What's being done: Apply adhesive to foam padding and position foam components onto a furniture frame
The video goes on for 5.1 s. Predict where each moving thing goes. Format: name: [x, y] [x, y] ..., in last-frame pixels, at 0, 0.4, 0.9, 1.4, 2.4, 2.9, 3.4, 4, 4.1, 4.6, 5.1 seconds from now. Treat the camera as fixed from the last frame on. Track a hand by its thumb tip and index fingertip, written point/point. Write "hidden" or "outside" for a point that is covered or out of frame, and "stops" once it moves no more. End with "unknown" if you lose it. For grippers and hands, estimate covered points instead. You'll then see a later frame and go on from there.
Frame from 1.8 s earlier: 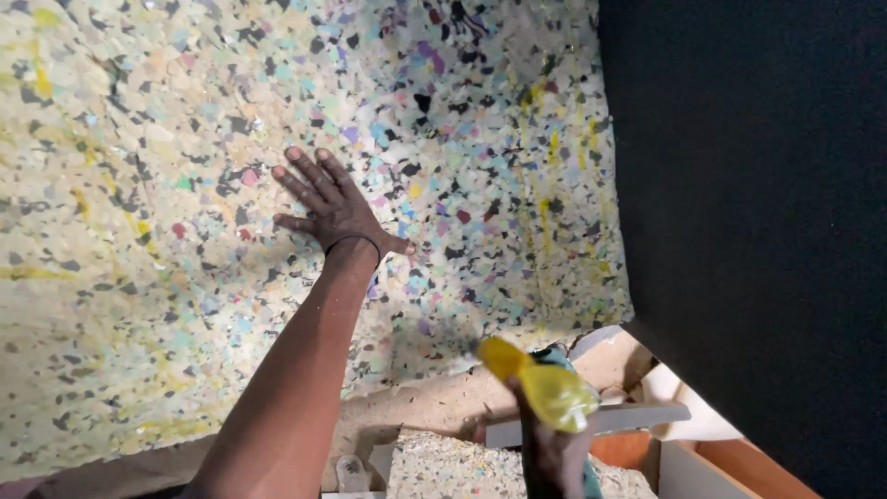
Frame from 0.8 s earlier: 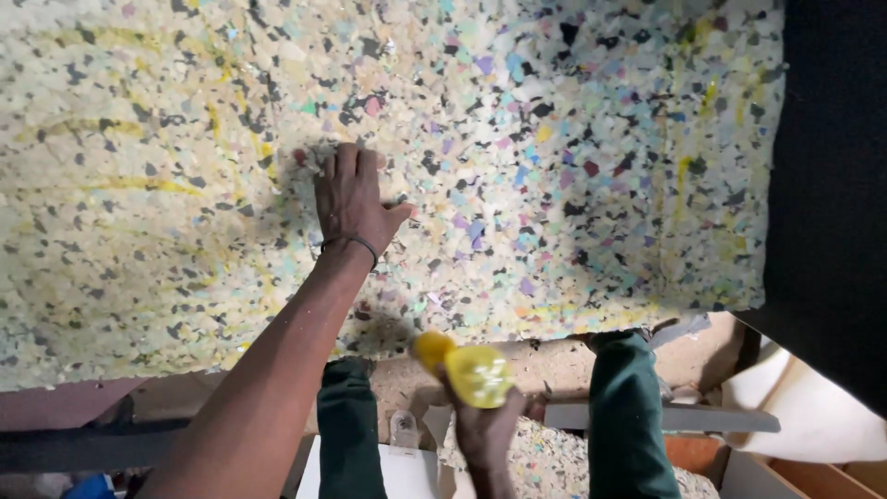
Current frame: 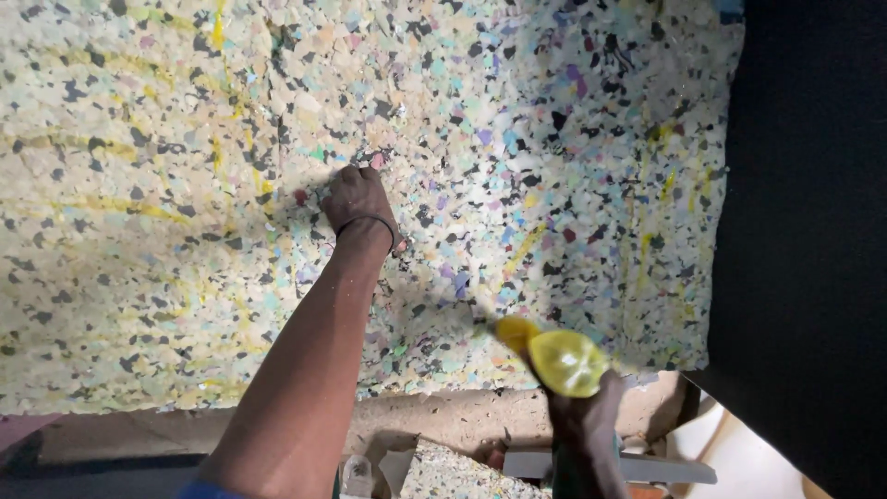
plastic bottle of yellow adhesive: [549, 353] [560, 369] [684, 126] [615, 232] [692, 251] outside outside outside outside outside [572, 12]
left hand: [401, 243]/[361, 172] [408, 247]/[360, 170] [402, 233]/[368, 183] [389, 215]/[369, 184] [412, 254]/[366, 180] [399, 231]/[372, 183] [391, 210]/[380, 187] [390, 198]/[388, 191] [387, 191]/[393, 189] [401, 205]/[388, 174] [400, 241]/[391, 209]
right hand: [530, 353]/[559, 346] [541, 366]/[561, 372] [635, 113]/[686, 109] [572, 239]/[617, 224] [658, 237]/[708, 235] outside outside outside outside outside [519, 7]/outside

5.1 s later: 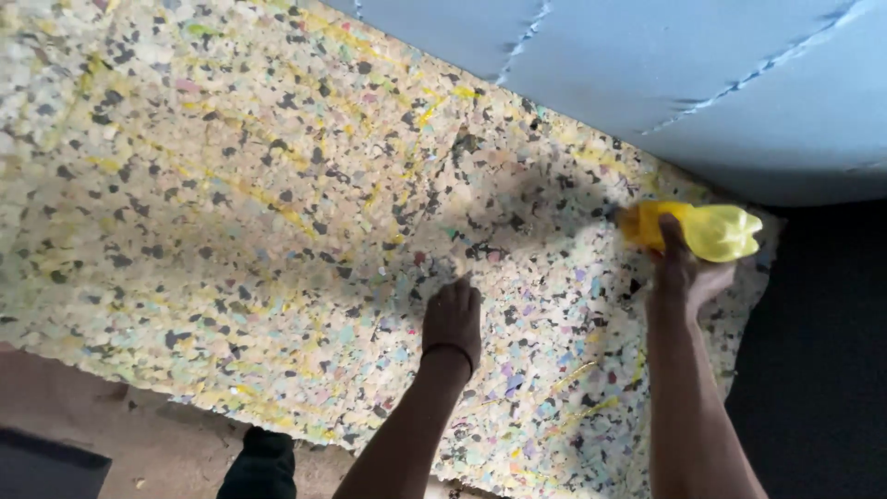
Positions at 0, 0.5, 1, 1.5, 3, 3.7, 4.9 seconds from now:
plastic bottle of yellow adhesive: [690, 230] [629, 210] [456, 202] [551, 264] [503, 423] [452, 403] [522, 488]
left hand: [469, 323]/[472, 293] [476, 370]/[473, 309] [461, 350]/[465, 307] [469, 361]/[468, 309] [398, 478]/[392, 438] [385, 416]/[375, 393] outside/[366, 489]
right hand: [657, 211]/[696, 219] [603, 204]/[650, 200] [438, 212]/[478, 209] [528, 253]/[563, 255] [475, 417]/[512, 406] [417, 410]/[464, 394] [479, 482]/[517, 477]

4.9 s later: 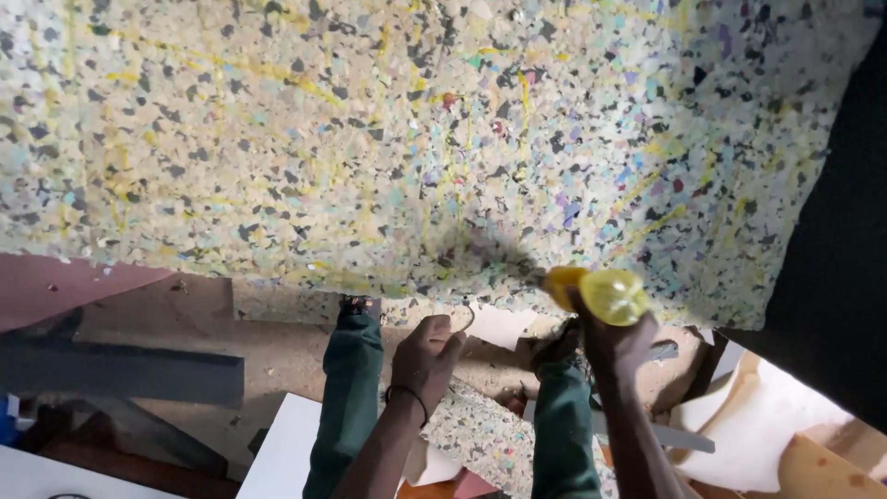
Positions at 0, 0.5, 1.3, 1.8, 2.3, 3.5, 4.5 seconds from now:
plastic bottle of yellow adhesive: [595, 292] [521, 316] [688, 214] [645, 119] [622, 215] [538, 176] [792, 154]
left hand: [465, 334]/[449, 323] [472, 349]/[457, 336] [476, 348]/[466, 339] [485, 333]/[472, 322] [502, 323]/[488, 307] [499, 339]/[486, 330] [607, 317]/[580, 303]
right hand: [552, 294]/[588, 286] [496, 317]/[530, 316] [656, 208]/[687, 206] [617, 120]/[656, 114] [599, 213]/[635, 206] [512, 183]/[544, 163] [774, 141]/[812, 159]

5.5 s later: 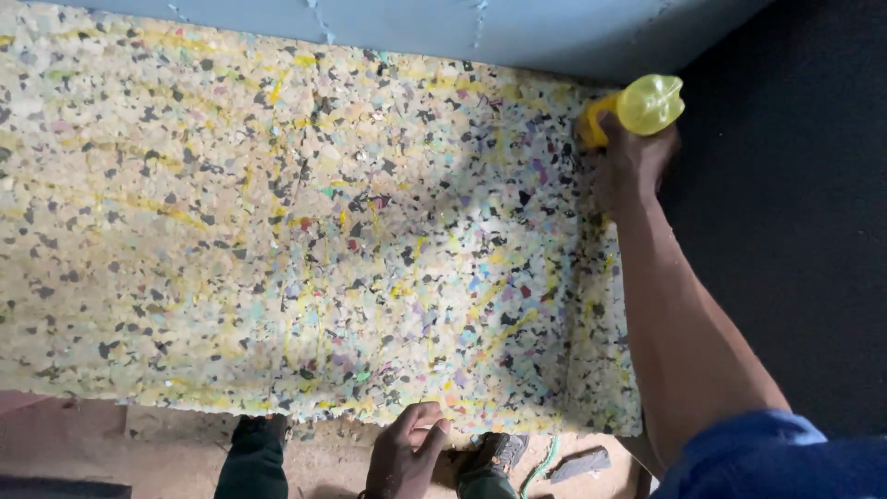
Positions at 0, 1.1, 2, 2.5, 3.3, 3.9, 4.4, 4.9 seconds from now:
plastic bottle of yellow adhesive: [631, 111] [660, 230] [640, 460] [589, 387] [350, 378] [33, 243] [273, 242] [348, 353]
left hand: [447, 422]/[441, 412] [465, 416]/[460, 403] [444, 494]/[437, 473] [425, 485]/[423, 463] [276, 434]/[286, 423] [35, 426]/[81, 418] outside/[53, 442] [49, 439]/[103, 421]
right hand: [605, 114]/[643, 103] [623, 242]/[660, 229] [617, 449]/[655, 466] [570, 381]/[597, 385] [330, 373]/[362, 371] outside/[67, 229] [244, 248]/[298, 230] [319, 353]/[364, 346]

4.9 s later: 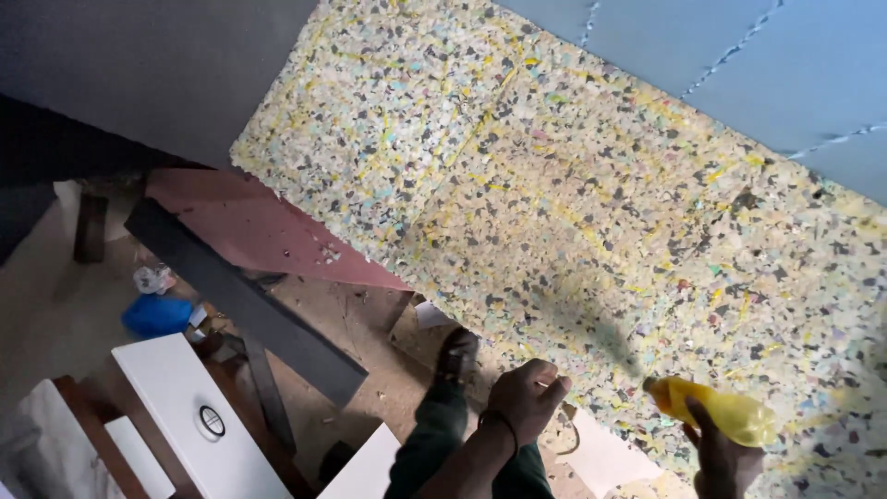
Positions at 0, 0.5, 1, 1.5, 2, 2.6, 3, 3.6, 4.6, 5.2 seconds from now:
plastic bottle of yellow adhesive: [711, 409] [489, 310] [339, 232] [330, 230] [520, 360] [469, 330] [648, 375] [661, 208] outside [331, 22]
left hand: [567, 379]/[555, 371] [446, 326]/[447, 327] [287, 279]/[300, 285] [309, 263]/[321, 272] [345, 286]/[356, 291] [393, 306]/[397, 314] [400, 322]/[405, 327] [393, 308]/[398, 313] [306, 223]/[319, 233] [290, 172]/[305, 190]
right hand: [694, 398]/[715, 407] [471, 311]/[492, 312] [323, 233]/[350, 227] [310, 229]/[339, 231] [492, 347]/[531, 369] [458, 324]/[474, 334] [642, 359]/[657, 386] [650, 193]/[678, 217] outside [314, 16]/[345, 13]

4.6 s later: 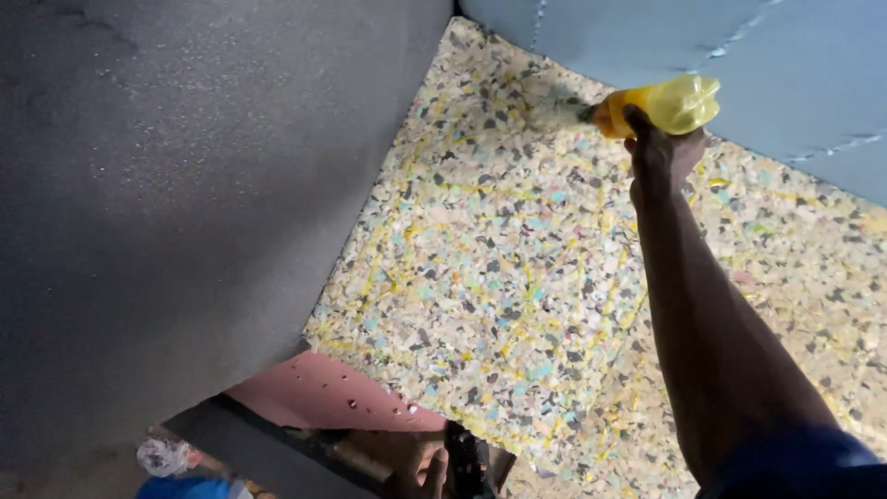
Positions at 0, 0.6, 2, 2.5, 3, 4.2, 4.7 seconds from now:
plastic bottle of yellow adhesive: [656, 108] [469, 188] outside outside hidden hidden outside
left hand: [442, 447]/[448, 441] [423, 393]/[431, 396] unknown
right hand: [623, 105]/[663, 108] [451, 188]/[479, 169] outside unknown

